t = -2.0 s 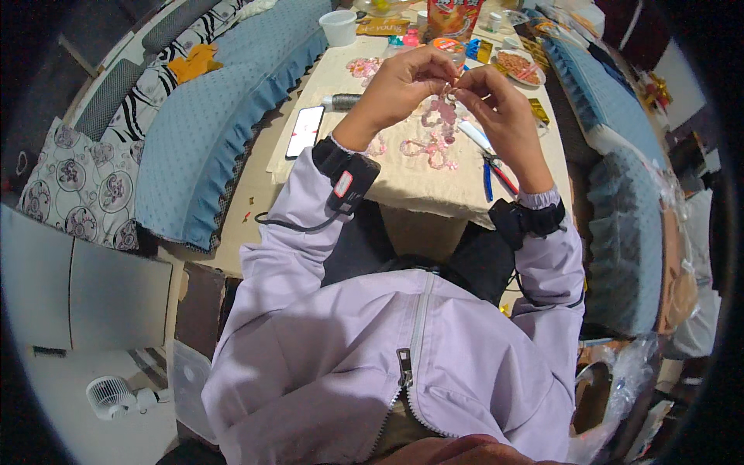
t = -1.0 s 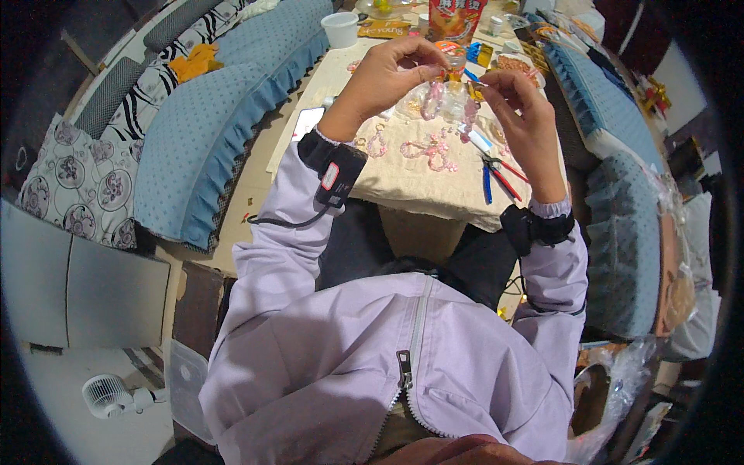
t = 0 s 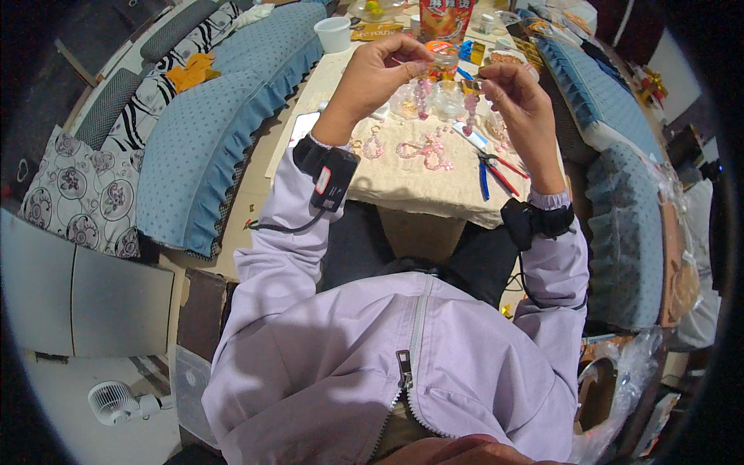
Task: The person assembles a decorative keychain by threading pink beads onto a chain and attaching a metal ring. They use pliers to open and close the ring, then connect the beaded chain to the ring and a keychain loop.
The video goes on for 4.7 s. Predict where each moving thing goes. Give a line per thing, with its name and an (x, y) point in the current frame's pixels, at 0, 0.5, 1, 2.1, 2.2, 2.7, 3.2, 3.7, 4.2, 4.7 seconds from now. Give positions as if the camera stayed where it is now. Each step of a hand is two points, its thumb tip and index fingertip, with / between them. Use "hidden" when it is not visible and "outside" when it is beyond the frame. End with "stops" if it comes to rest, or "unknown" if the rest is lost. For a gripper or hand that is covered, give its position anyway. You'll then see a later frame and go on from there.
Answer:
pink beaded keychain with gold ring: (422, 96) (422, 99) (424, 103) (400, 126) (400, 125) (390, 145) (394, 151) stops
pink beaded keychain with gold ring: (471, 110) (472, 112) (472, 114) (467, 131) (466, 130) (466, 144) (469, 141) (469, 142) (470, 143) (448, 143)
pink beaded keychain with flower charm: (412, 150) (412, 150) (412, 150) (412, 150) (412, 150) (412, 150) (412, 150) (411, 143) (410, 135) (431, 133)
left hand: (427, 69)/(427, 58) (425, 71)/(428, 60) (425, 73)/(428, 65) (411, 92)/(412, 85) (411, 93)/(411, 86) (396, 123)/(402, 120) (397, 133)/(399, 130) (432, 150)/(429, 146) (407, 119)/(408, 118) (432, 110)/(432, 105)
right hand: (486, 84)/(485, 76) (485, 84)/(485, 76) (485, 86)/(483, 78) (480, 107)/(469, 102) (479, 108)/(469, 102) (477, 121)/(470, 116) (481, 117)/(476, 112) (484, 122)/(479, 116) (483, 121)/(478, 117) (450, 114)/(449, 114)

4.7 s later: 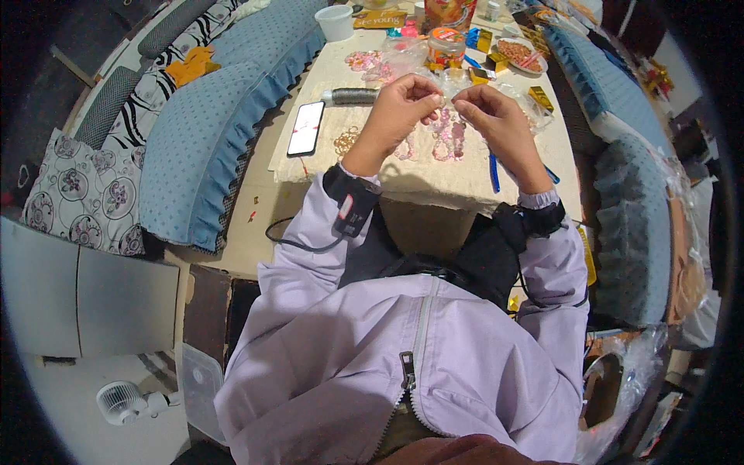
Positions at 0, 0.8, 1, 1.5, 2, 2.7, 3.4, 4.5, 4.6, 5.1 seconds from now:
pink beaded keychain with gold ring: (458, 134) (467, 126) (469, 117) (456, 126) (463, 127) (489, 125) (471, 117) (479, 120) (482, 121) (480, 115)
pink beaded keychain with flower charm: (441, 124) (450, 117) (440, 113) (442, 106) (438, 98) (433, 94) (441, 95) (441, 111) stops
left hand: (441, 99)/(440, 94) (456, 92)/(453, 87) (447, 79)/(448, 74) (447, 72)/(445, 70) (447, 65)/(446, 60) (442, 63)/(445, 59) (438, 62)/(444, 58) (446, 73)/(450, 69) stops
right hand: (459, 104)/(459, 104) (471, 93)/(472, 91) (478, 87)/(477, 84) (459, 98)/(462, 96) (468, 95)/(470, 90) (485, 94)/(482, 89) (491, 87)/(485, 77) (492, 85)/(481, 77) (491, 85)/(477, 81) (499, 78)/(485, 75)

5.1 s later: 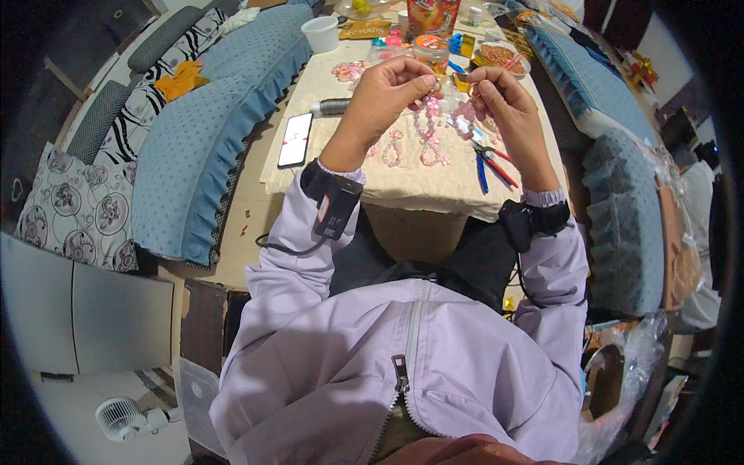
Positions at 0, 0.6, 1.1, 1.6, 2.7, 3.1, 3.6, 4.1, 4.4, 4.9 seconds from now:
pink beaded keychain with gold ring: (465, 117) (472, 121) (467, 124) (457, 136) (466, 168) (459, 164) stops
pink beaded keychain with flower charm: (427, 117) (423, 115) (421, 118) (392, 135) (400, 165) (411, 159) (426, 152) (438, 153) (434, 164) (438, 176)
left hand: (432, 80)/(434, 79) (431, 80)/(433, 78) (424, 84)/(426, 83) (391, 107)/(394, 105) (402, 136)/(406, 139) (414, 133)/(418, 134) (421, 120)/(430, 122) (440, 143)/(443, 137) (440, 145)/(443, 142) (440, 159)/(447, 162)
right hand: (482, 81)/(468, 79) (480, 89)/(470, 84) (479, 91)/(472, 84) (467, 109)/(461, 105) (474, 139)/(470, 139) (444, 135)/(445, 134) (439, 123)/(445, 126) (450, 124)/(454, 130) (452, 132)/(453, 137) (456, 149)/(457, 149)

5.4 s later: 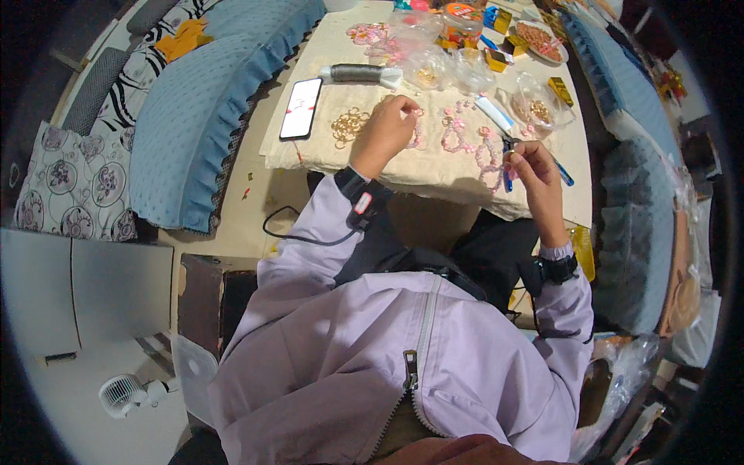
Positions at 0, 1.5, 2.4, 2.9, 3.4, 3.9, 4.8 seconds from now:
pink beaded keychain with gold ring: (415, 131) (444, 139) (436, 129) (445, 126) (456, 122) (460, 113) (464, 121)
pink beaded keychain with flower charm: (494, 176) (468, 165) (472, 140) (470, 154) (474, 151) (488, 138) (492, 132)
left hand: (413, 114)/(412, 108) (441, 120)/(437, 116) (447, 89)/(446, 88) (455, 84)/(452, 78) (464, 79)/(459, 74) (462, 66)/(459, 61) (467, 65)/(469, 64)
right hand: (514, 155)/(513, 154) (486, 149)/(486, 148) (485, 109)/(491, 111) (469, 117)/(470, 104) (470, 119)/(478, 109) (496, 109)/(491, 95) (512, 97)/(505, 79)

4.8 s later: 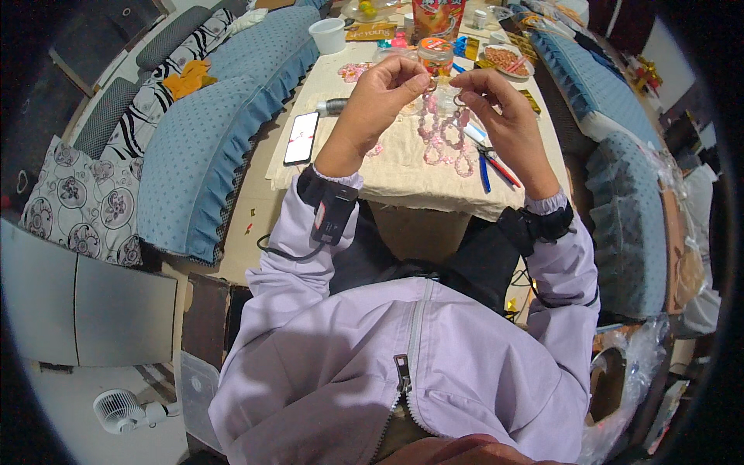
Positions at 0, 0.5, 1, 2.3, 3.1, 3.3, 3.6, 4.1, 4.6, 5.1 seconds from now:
left hand: (427, 79)/(430, 80) (439, 94)/(441, 93) (439, 95)/(439, 95) (440, 95)/(440, 95) (438, 93)/(439, 90) (435, 87)/(436, 84) (436, 88)/(435, 84) (431, 85)/(434, 81) (429, 88)/(434, 81) (431, 92)/(438, 87)
right hand: (465, 97)/(458, 85) (465, 98)/(458, 79) (462, 99)/(457, 80) (454, 120)/(463, 107) (459, 96)/(465, 98) (463, 93)/(468, 94) (462, 90)/(467, 91) (460, 91)/(466, 91) stops

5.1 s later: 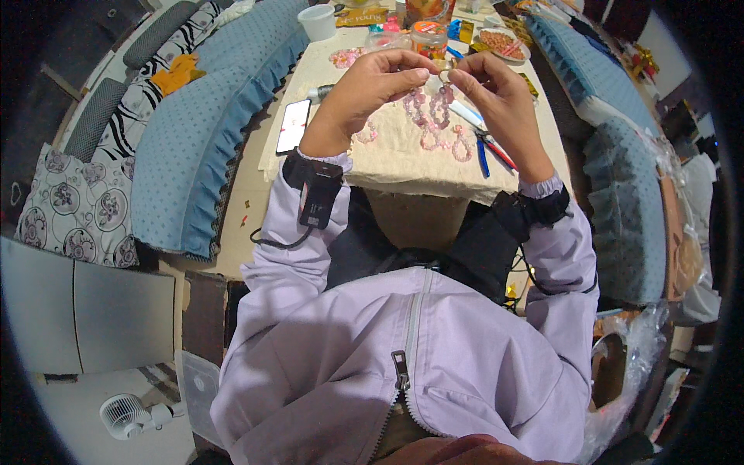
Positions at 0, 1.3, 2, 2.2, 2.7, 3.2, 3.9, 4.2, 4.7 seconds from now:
pink beaded keychain with gold ring: (414, 106) (392, 108) (398, 108) (400, 111) (399, 108) (400, 108) (409, 107) (412, 109) (427, 118)
pink beaded keychain with gold ring: (462, 146) (464, 142) (467, 103) (476, 111) (472, 107) (456, 108) (443, 108) stops
pink beaded keychain with flower charm: (441, 107) (413, 108) (415, 104) (412, 105) (416, 107) (421, 104) (423, 101) (426, 106) (437, 119)
left hand: (428, 75)/(435, 70) (412, 80)/(410, 78) (410, 74)/(408, 74) (412, 74)/(410, 78) (415, 75)/(417, 78) (418, 76)/(419, 78) (428, 72)/(430, 74) (433, 76)/(432, 76) (449, 89)/(447, 85)
right hand: (453, 75)/(459, 77) (459, 131)/(463, 128) (475, 97)/(474, 94) (480, 84)/(479, 78) (478, 77)/(475, 69) (472, 76)/(468, 70) (462, 86)/(448, 69) (457, 89)/(446, 71) (456, 89)/(448, 70)

